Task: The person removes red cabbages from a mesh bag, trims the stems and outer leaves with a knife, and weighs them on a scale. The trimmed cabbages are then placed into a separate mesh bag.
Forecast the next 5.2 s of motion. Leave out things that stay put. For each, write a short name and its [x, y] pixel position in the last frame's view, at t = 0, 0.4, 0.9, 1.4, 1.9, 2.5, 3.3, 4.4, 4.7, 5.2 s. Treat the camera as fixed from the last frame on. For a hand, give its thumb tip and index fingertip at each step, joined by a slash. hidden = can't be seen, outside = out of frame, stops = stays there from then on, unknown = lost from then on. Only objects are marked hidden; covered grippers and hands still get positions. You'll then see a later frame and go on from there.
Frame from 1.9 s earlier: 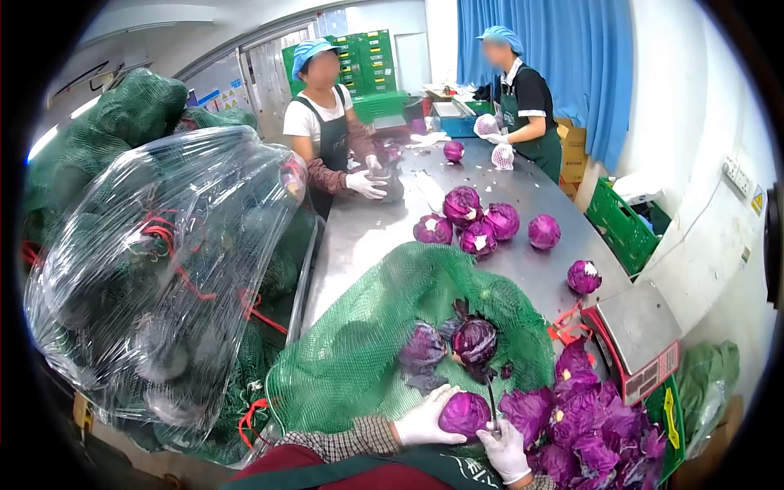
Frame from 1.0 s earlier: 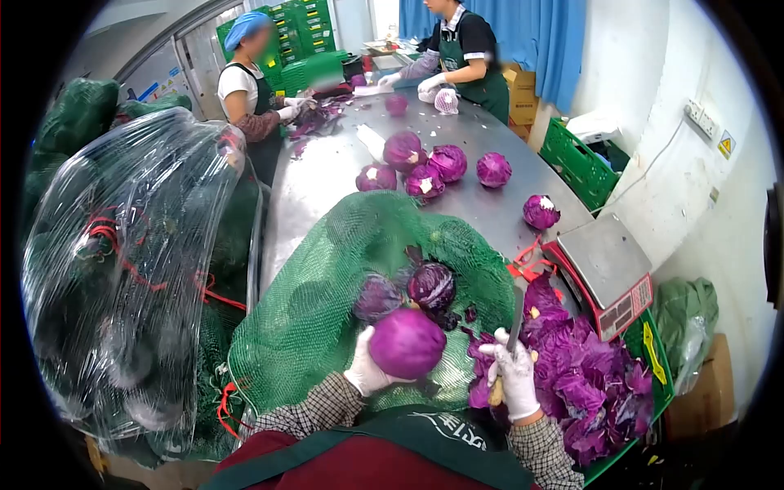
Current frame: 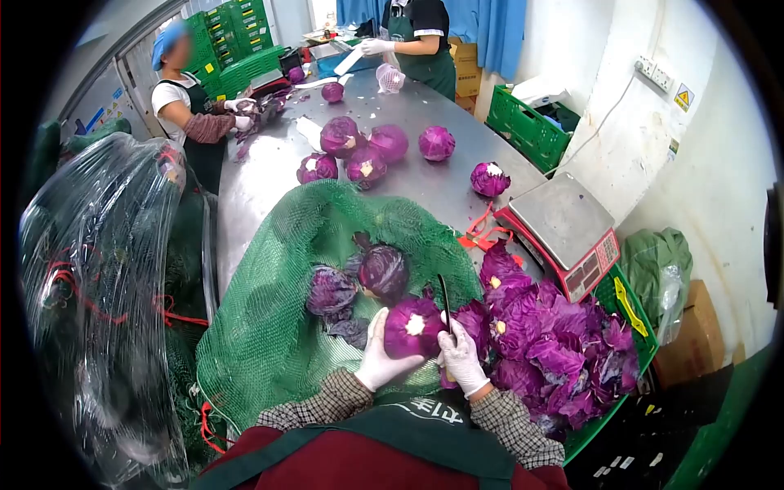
knife with wooden handle: [447, 318] [446, 322] [443, 328] [456, 321] [465, 329] [608, 338] [441, 334] [438, 333] [440, 316] [446, 323]
red cabbage: [414, 328] [423, 333] [431, 331] [432, 329] [411, 356] [398, 330] [427, 334] [415, 342] [427, 329] [421, 339]
left hand: [418, 359]/[383, 308] [427, 370]/[405, 305] [436, 364]/[411, 307] [442, 363]/[422, 311] [417, 392]/[384, 325] [369, 330]/[392, 313] [424, 325]/[425, 324] [414, 333]/[412, 325] [422, 328]/[420, 327] [423, 334]/[422, 333]
right hand: [440, 338]/[442, 320] [445, 352]/[450, 325] [441, 353]/[459, 323] [463, 333]/[462, 317] [468, 350]/[470, 332] [595, 349]/[613, 337] [444, 346]/[462, 318] [419, 360]/[426, 332] [431, 359]/[433, 339] [433, 362]/[432, 333]

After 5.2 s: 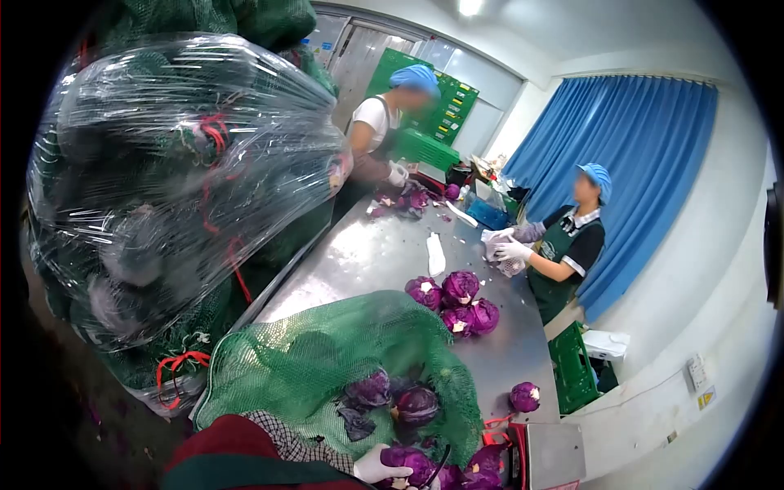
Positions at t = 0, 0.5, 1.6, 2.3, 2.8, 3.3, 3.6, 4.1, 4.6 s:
knife with wooden handle: [437, 472] [458, 481] outside outside [461, 482] stops
red cabbage: [405, 468] [397, 469] [447, 466] [445, 437] [489, 358] [485, 341] stops
left hand: [404, 465]/[402, 463] [401, 461]/[403, 463] [440, 445]/[457, 451] [444, 407]/[462, 424] [495, 372]/[492, 335] [490, 352]/[498, 322] [465, 363]/[462, 343] [377, 331]/[374, 289] [338, 361]/[319, 335]
right hand: [407, 488]/[421, 471] outside/[441, 482] outside/[482, 489] outside/[429, 487] [439, 485]/[444, 481] stops

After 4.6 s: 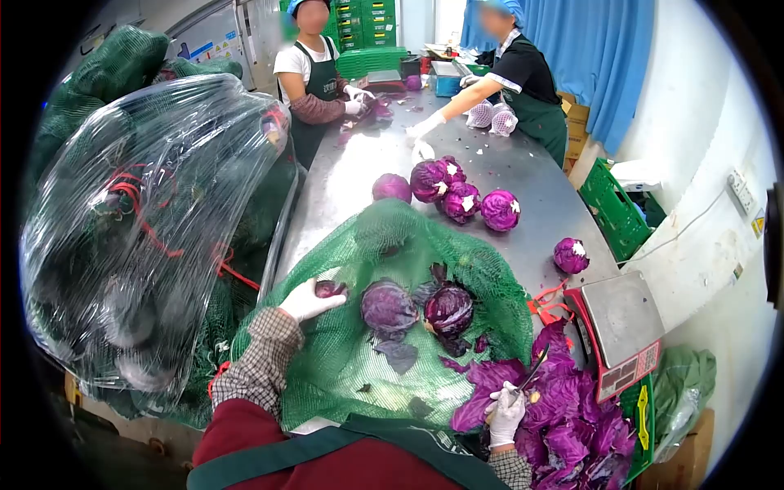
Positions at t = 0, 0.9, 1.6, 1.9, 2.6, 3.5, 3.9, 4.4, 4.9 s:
knife with wooden handle: [527, 380] [522, 383] [522, 379] [523, 401] [501, 408] [512, 385] [510, 388] [517, 398] [491, 391]
red cabbage: [326, 292] [314, 308] [321, 285] [467, 371] [493, 380] [491, 376] [491, 386] [471, 396] [469, 396]
left hand: [344, 301]/[322, 284] [303, 307]/[312, 300] [262, 308]/[304, 254] [447, 380]/[464, 334] [483, 405]/[490, 342] [496, 391]/[487, 337] [492, 403]/[488, 346] [456, 420]/[473, 362] [450, 422]/[475, 368]
right hand: [503, 391]/[506, 385] [501, 391]/[504, 384] [500, 392]/[502, 383] [502, 412]/[510, 391] [495, 428]/[504, 418] [509, 395]/[515, 395] [503, 402]/[512, 398] [508, 405]/[503, 399] [488, 402]/[493, 389]

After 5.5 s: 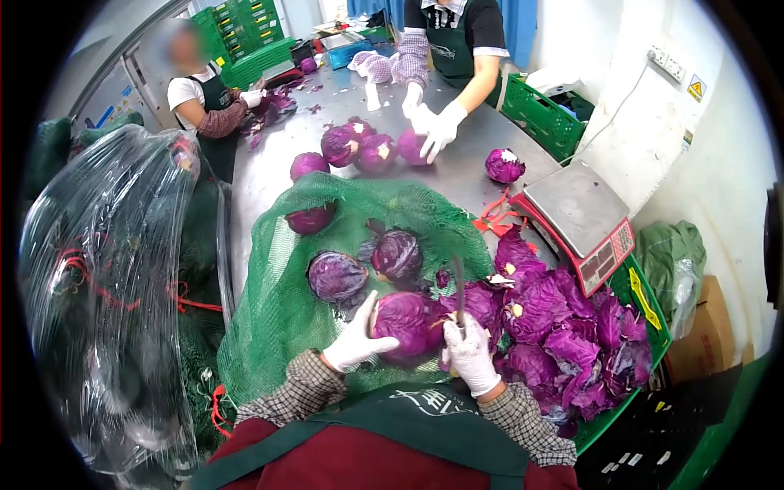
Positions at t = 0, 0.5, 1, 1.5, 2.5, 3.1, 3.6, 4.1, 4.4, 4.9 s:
knife with wooden handle: [461, 309] [630, 331] [475, 331] [521, 324] [465, 321] [503, 325] [489, 325] [484, 328] [471, 328] [513, 303]
red cabbage: [405, 326] [441, 332] [455, 338] [448, 339] [419, 336] [396, 320] [443, 341] [446, 327] [450, 326] [432, 343]
left hand: [394, 342]/[372, 292] [445, 354]/[421, 289] [472, 367]/[458, 305] [458, 370]/[444, 309] [407, 360]/[401, 300] [380, 306]/[370, 299] [438, 364]/[420, 301] [457, 363]/[435, 291] [458, 363]/[442, 292] [424, 381]/[417, 312]
right hand: [448, 334]/[452, 319] [610, 338]/[624, 322] [475, 361]/[479, 340] [511, 351]/[515, 334] [451, 332]/[451, 334] [501, 344]/[500, 340] [479, 333]/[480, 321] [472, 349]/[479, 328] [474, 342]/[484, 314] [502, 330]/[508, 308]

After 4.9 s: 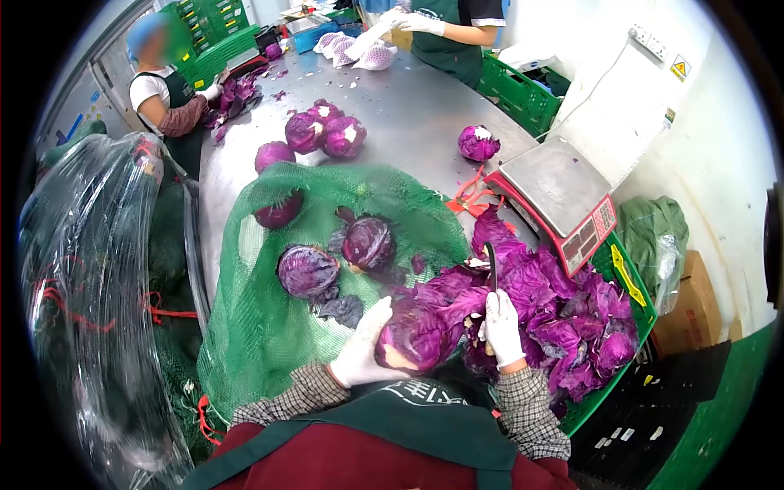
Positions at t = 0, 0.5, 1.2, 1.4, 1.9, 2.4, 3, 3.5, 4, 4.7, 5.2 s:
knife with wooden handle: [494, 288] [496, 286] [465, 290] [479, 296] [499, 302] [474, 325] [522, 286] [631, 311] [449, 313] [448, 292] [501, 294]
red cabbage: [410, 338] [404, 334] [439, 319] [446, 313] [465, 310] [462, 313] [457, 312] [425, 306] [428, 301] [420, 304] [405, 309]
left hand: [406, 377]/[392, 307] [388, 367]/[418, 318] [434, 356]/[448, 292] [433, 360]/[447, 292] [466, 351]/[453, 271] [466, 345]/[452, 275] [461, 347]/[441, 280] [418, 345]/[404, 271] [425, 334]/[418, 267] [411, 339]/[400, 268] [399, 348]/[401, 279]
right hand: [484, 316]/[488, 293] [485, 317]/[490, 301] [462, 321]/[468, 299] [480, 316]/[481, 311] [502, 331]/[513, 302] [474, 343]/[495, 314] [515, 314]/[518, 293] [609, 320]/[629, 304] [453, 329]/[455, 315] [433, 323]/[454, 286] [491, 305]/[492, 298]

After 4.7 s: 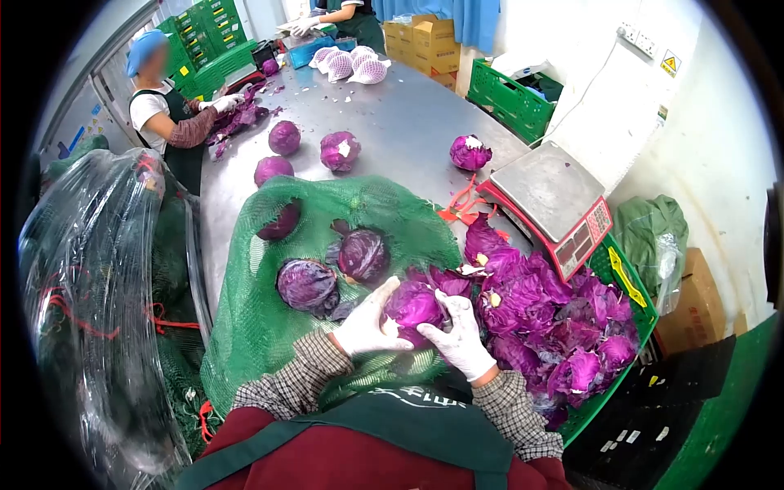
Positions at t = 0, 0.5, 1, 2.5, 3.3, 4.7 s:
knife with wooden handle: [439, 300] [493, 301] [444, 314] [434, 310] [452, 286] [409, 303]
red cabbage: [412, 312] [397, 317] [408, 324] [406, 310] [384, 331] [386, 313]
left hand: [404, 347]/[393, 278] [393, 355]/[392, 288] [400, 358]/[412, 286] [413, 342]/[391, 277] [390, 365]/[365, 308] [402, 345]/[361, 293]
right hand: [425, 330]/[444, 294] [483, 312]/[484, 305] [436, 333]/[441, 311] [438, 338]/[437, 314] [452, 317]/[453, 295] [411, 323]/[413, 304]

